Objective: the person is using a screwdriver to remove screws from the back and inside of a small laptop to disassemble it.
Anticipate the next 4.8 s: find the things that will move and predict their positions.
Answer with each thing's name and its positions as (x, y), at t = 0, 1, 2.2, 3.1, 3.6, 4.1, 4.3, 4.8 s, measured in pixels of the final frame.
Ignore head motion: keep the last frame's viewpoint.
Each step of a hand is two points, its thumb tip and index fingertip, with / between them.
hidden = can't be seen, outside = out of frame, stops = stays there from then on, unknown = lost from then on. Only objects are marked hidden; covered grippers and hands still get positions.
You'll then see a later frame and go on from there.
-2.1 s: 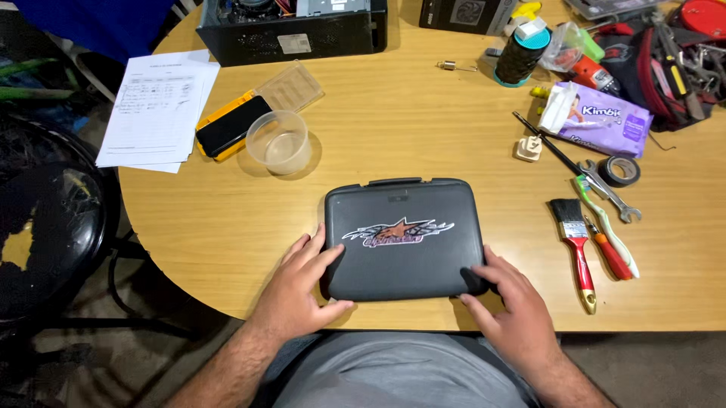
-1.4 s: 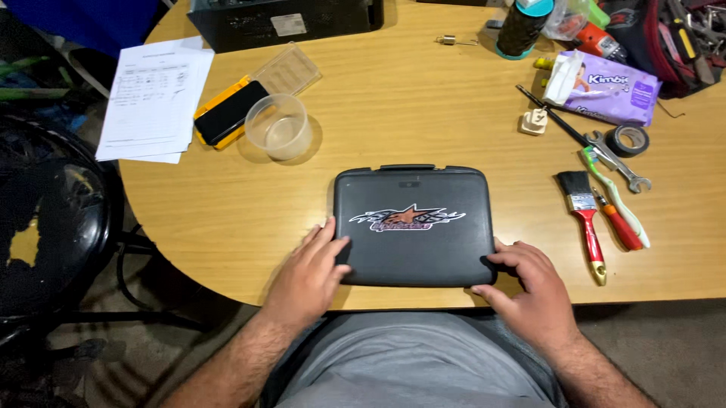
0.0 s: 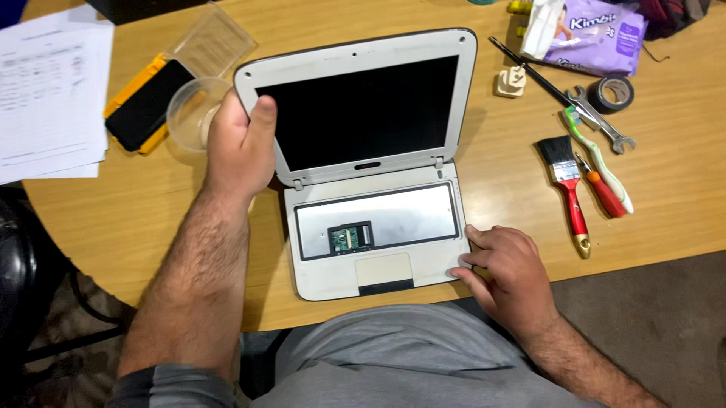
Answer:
red and orange screwdriver: (600, 188) (606, 188) (484, 202) (464, 207) (463, 210) (468, 206) (465, 212) (474, 193)
left hand: (264, 88)/(271, 90) (300, 175)/(284, 153) (290, 168)/(288, 163) (292, 168)/(289, 164) (340, 218)/(322, 215) (449, 209)/(474, 160) (474, 224)/(463, 211) (438, 216)/(436, 195)
right hand: (450, 267)/(460, 256) (607, 205)/(619, 198) (478, 203)/(491, 183) (453, 209)/(460, 198) (459, 218)/(468, 204) (491, 201)/(476, 198) (468, 228)/(463, 206) (497, 188)/(484, 181)

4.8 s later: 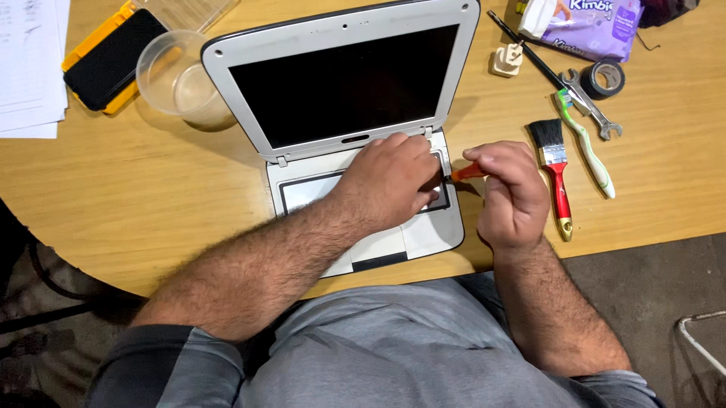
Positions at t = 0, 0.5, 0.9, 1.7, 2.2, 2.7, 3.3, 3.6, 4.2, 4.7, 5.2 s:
red and orange screwdriver: (467, 172) (473, 176) (469, 176) (469, 180) (466, 180) (464, 181) (467, 175) (462, 172) (459, 177) (470, 180) (475, 185)
right hand: (491, 168)/(479, 160) (493, 179)/(500, 166) (483, 178)/(485, 170) (479, 184)/(487, 172) (478, 183)/(486, 172) (467, 189)/(481, 169) (482, 175)/(483, 153) (471, 173)/(471, 153) (460, 172)/(464, 153) (470, 175)/(481, 155) (470, 185)/(498, 172)

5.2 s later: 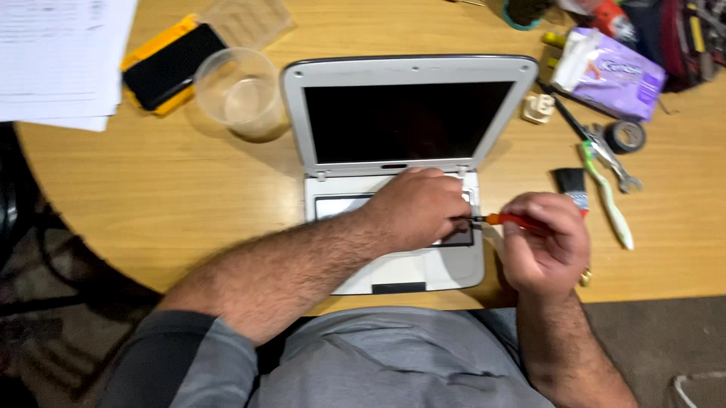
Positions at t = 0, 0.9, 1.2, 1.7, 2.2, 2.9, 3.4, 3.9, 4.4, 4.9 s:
small black and white laptop: (395, 173) (400, 177) (400, 177) (400, 177) (400, 177) (400, 177) (400, 177) (400, 177) (400, 177) (406, 196)
red and orange screwdriver: (505, 220) (523, 215) (534, 234) (498, 231) (502, 239) (507, 240) (505, 244) (503, 240) (506, 238) (541, 231)
gray metal cover plate with cutout: (340, 207) (340, 207) (401, 217) (401, 238) (298, 254) (125, 187) (123, 191) (95, 162) (98, 175) (98, 175)
left hand: (460, 222)/(459, 216) (227, 104)/(230, 96) (360, 237)/(357, 210) (368, 272)/(346, 241) (247, 281)/(250, 299) (135, 235)/(130, 244) (133, 244)/(108, 236) (122, 202)/(90, 197) (325, 178)/(310, 89) (357, 140)/(362, 106)
right hand: (499, 219)/(530, 210) (533, 213)/(562, 201) (547, 205)/(563, 197) (487, 216)/(490, 200) (498, 216)/(501, 204) (504, 211)/(510, 202) (502, 217)/(505, 207) (501, 214)/(504, 205) (502, 214)/(504, 204) (561, 205)/(559, 204)

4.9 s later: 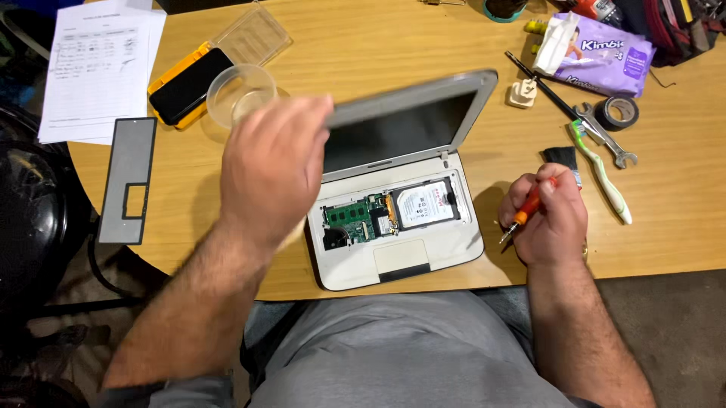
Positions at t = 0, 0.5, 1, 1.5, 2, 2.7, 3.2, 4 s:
small black and white laptop: (391, 185) (401, 215) (395, 215) (413, 212) (315, 231) (405, 223) stops
red and orange screwdriver: (526, 211) (556, 254) (522, 223) (571, 243) (454, 226) (499, 224) (433, 233) (434, 222)
black ribbed laptop battery: hidden hidden hidden hidden (321, 183) (401, 174) (424, 173) (411, 171)
left hand: (327, 131)/(328, 100) (351, 272)/(371, 280) (376, 305)/(364, 235) (348, 303)/(356, 211) (225, 252)/(231, 224) (345, 259)/(319, 225) (389, 210)/(393, 163) (395, 210)/(397, 162)
right hand: (543, 184)/(542, 183) (551, 272)/(582, 259) (521, 247)/(522, 233) (585, 302)/(575, 271) (446, 275)/(449, 226) (466, 252)/(485, 226) (425, 247)/(419, 231) (430, 236)/(427, 233)

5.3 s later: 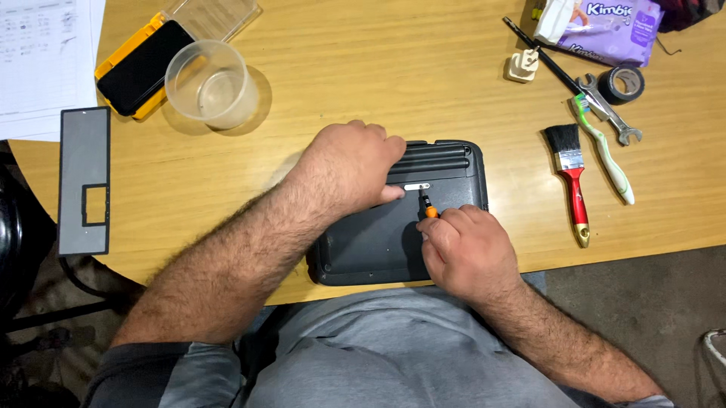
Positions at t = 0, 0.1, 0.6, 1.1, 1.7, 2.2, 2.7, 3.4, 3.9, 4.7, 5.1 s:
red and orange screwdriver: (431, 213) (431, 212) (431, 212) (430, 212) (430, 214) (434, 227) (443, 227) (370, 400) (412, 375) (528, 271) (514, 268)
black ribbed laptop battery: (411, 160) (411, 159) (429, 158) (438, 150) (425, 153) (219, 185) (52, 170) (142, 192) stops
left hand: (398, 192)/(386, 156) (398, 188)/(386, 154) (403, 163)/(398, 157) (407, 159)/(406, 153) (404, 153)/(402, 154) (253, 202)/(241, 153) (89, 181)/(53, 185) (245, 198)/(229, 174) (386, 176)/(382, 127) (360, 166)/(364, 143) (360, 168)/(364, 144)
right hand: (424, 229)/(424, 227) (426, 228)/(424, 226) (425, 232)/(422, 227) (424, 230)/(423, 226) (425, 235)/(423, 228) (430, 237)/(422, 232) (433, 240)/(430, 229) outside outside/(443, 402) (523, 278)/(550, 257) (511, 276)/(529, 255)

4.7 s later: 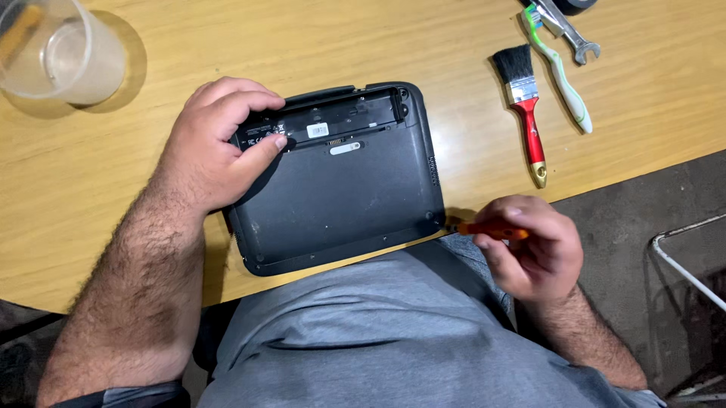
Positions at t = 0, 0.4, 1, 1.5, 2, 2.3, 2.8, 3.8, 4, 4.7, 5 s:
red and orange screwdriver: (485, 230) (471, 228) (461, 227) (454, 224) (463, 224) (455, 226) (467, 217) (463, 229) (458, 223) (467, 231) (464, 226)
left hand: (282, 135)/(281, 105) (283, 137)/(281, 105) (283, 138)/(281, 106) (280, 135)/(281, 105) (345, 182)/(362, 147) (449, 230)/(493, 145) (480, 240)/(483, 183) (460, 236)/(481, 191) (464, 234)/(489, 190) (466, 232)/(491, 188) (471, 244)/(490, 186)
right hand: (481, 238)/(506, 213) (469, 235)/(484, 213) (469, 240)/(470, 216) (488, 226)/(463, 221) (476, 244)/(469, 226) (489, 237)/(458, 227) (467, 245)/(465, 230) (487, 238)/(464, 221) (471, 236)/(467, 219) (488, 237)/(468, 218) (464, 238)/(464, 213)

